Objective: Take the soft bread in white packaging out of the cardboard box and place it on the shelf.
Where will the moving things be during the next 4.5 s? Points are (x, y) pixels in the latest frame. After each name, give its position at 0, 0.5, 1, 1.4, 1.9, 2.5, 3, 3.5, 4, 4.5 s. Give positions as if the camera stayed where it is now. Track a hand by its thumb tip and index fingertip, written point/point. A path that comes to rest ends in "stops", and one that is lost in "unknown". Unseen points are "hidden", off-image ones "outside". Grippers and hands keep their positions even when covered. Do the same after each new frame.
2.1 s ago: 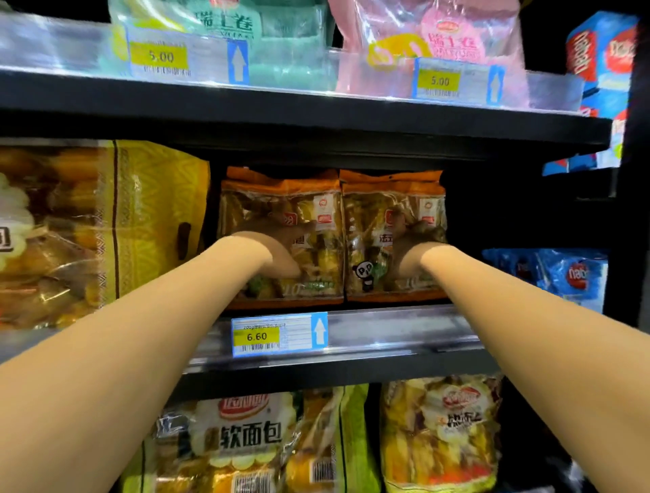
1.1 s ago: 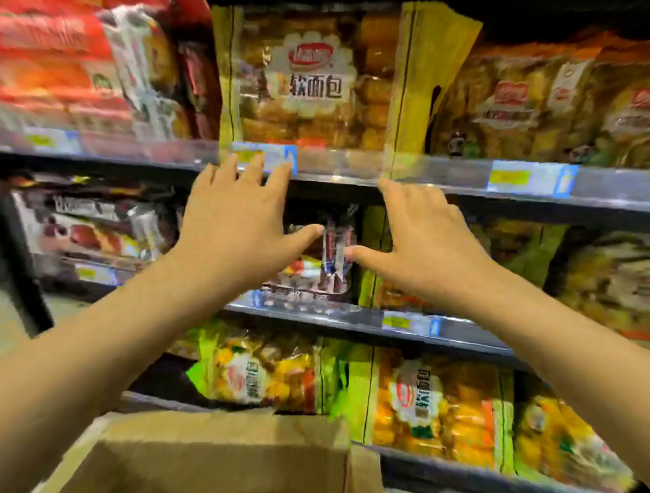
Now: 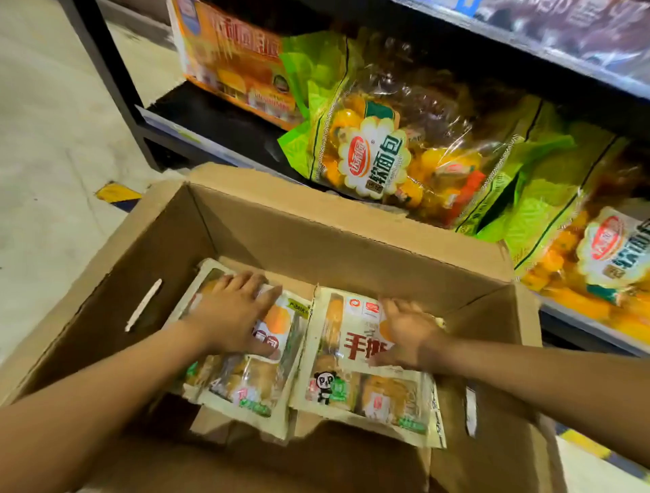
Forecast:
white bag of hand-torn bread: (242, 351) (227, 371) (215, 373) (229, 252) hidden hidden hidden hidden hidden hidden
white bag of hand-torn bread: (368, 366) (369, 384) (374, 397) (483, 302) hidden hidden hidden hidden hidden hidden
left hand: (283, 357)/(281, 282) (267, 365)/(258, 298) (259, 370)/(252, 303) (281, 264)/(227, 176) unknown
right hand: (364, 362)/(376, 296) (362, 371)/(376, 314) (375, 384)/(367, 360) (458, 286)/(481, 243) unknown

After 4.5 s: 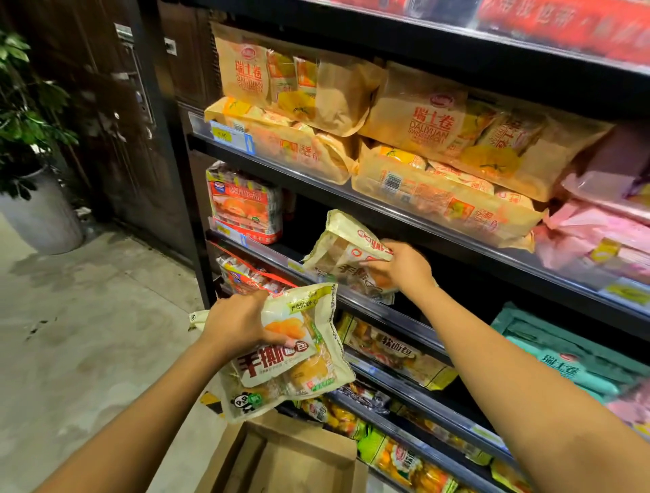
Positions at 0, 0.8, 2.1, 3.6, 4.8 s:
white bag of hand-torn bread: (276, 348) (298, 338) (340, 307) (369, 236) (371, 230)
white bag of hand-torn bread: (350, 259) (349, 250) (372, 231) hidden hidden
left hand: (300, 345)/(265, 310) (318, 332)/(282, 304) (348, 311)/(324, 285) (339, 250)/(325, 224) (351, 242)/(345, 231)
right hand: (355, 261)/(370, 251) (357, 247)/(367, 260) (387, 229)/(396, 223) (375, 254)/(419, 254) (359, 247)/(398, 241)

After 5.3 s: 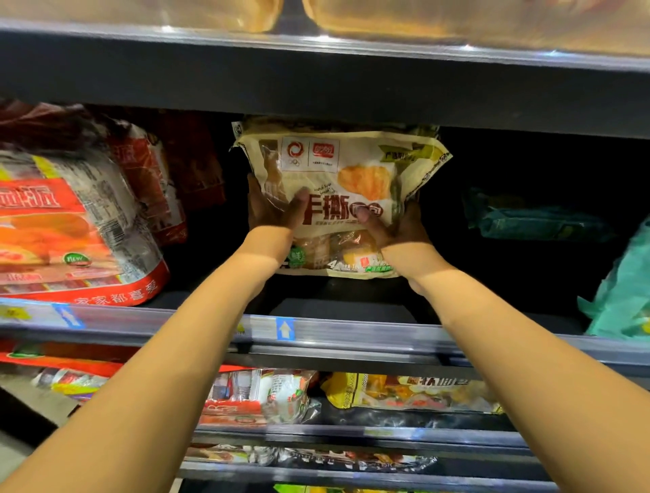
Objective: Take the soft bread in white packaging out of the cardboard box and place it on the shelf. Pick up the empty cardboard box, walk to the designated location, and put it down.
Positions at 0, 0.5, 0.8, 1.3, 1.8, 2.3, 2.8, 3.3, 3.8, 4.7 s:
white bag of hand-torn bread: (337, 203) (336, 205) (338, 217) (338, 217) (338, 217) (338, 217) hidden hidden hidden hidden
left hand: (315, 194)/(287, 191) (304, 192)/(271, 177) (292, 251)/(236, 210) (223, 430)/(152, 402) (228, 387)/(193, 367) (374, 482)/(332, 430) (395, 378)/(344, 351) (403, 446)/(351, 416) outside outside
right hand: (346, 206)/(389, 193) (348, 211)/(389, 197) (393, 251)/(436, 221) (281, 444)/(320, 380) (265, 379)/(296, 374) (411, 423)/(463, 396) (465, 382)/(495, 383) (488, 434)/(509, 399) outside outside

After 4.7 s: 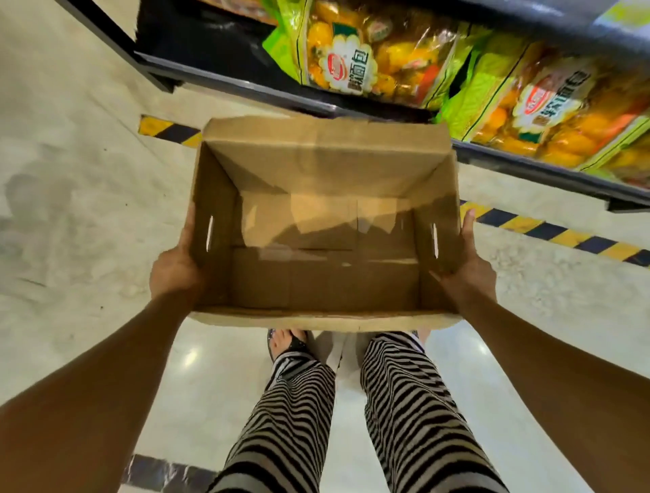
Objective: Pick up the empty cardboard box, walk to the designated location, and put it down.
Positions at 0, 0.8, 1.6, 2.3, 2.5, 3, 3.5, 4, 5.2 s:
right hand: (439, 264)/(473, 211) outside unknown

